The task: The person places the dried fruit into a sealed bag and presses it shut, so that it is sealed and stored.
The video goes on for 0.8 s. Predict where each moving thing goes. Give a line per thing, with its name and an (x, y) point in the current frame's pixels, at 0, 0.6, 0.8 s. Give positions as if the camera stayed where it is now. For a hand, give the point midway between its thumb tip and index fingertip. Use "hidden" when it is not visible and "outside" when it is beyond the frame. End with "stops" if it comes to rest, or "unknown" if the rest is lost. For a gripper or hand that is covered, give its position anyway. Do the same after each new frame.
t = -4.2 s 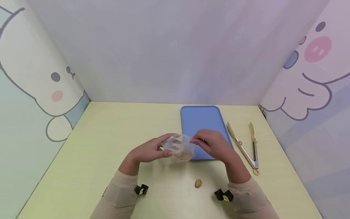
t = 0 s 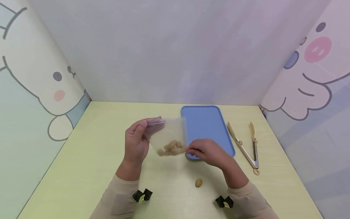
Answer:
right hand: (188, 156) (195, 153) (196, 154)

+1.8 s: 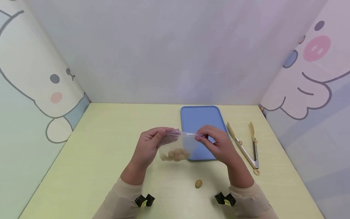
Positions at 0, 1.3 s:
clear zip bag of dried fruit: (177, 147) (185, 152)
left hand: (168, 132) (168, 143)
right hand: (197, 139) (205, 142)

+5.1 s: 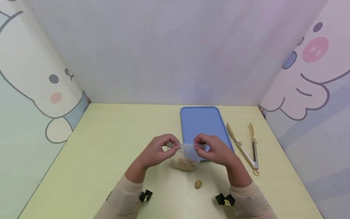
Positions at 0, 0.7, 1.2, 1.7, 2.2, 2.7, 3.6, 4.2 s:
left hand: (178, 150) (180, 151) (183, 152) (184, 153) (185, 153) (186, 154) (182, 151) (173, 145)
right hand: (197, 149) (195, 151) (193, 152) (192, 152) (190, 153) (190, 153) (193, 151) (201, 146)

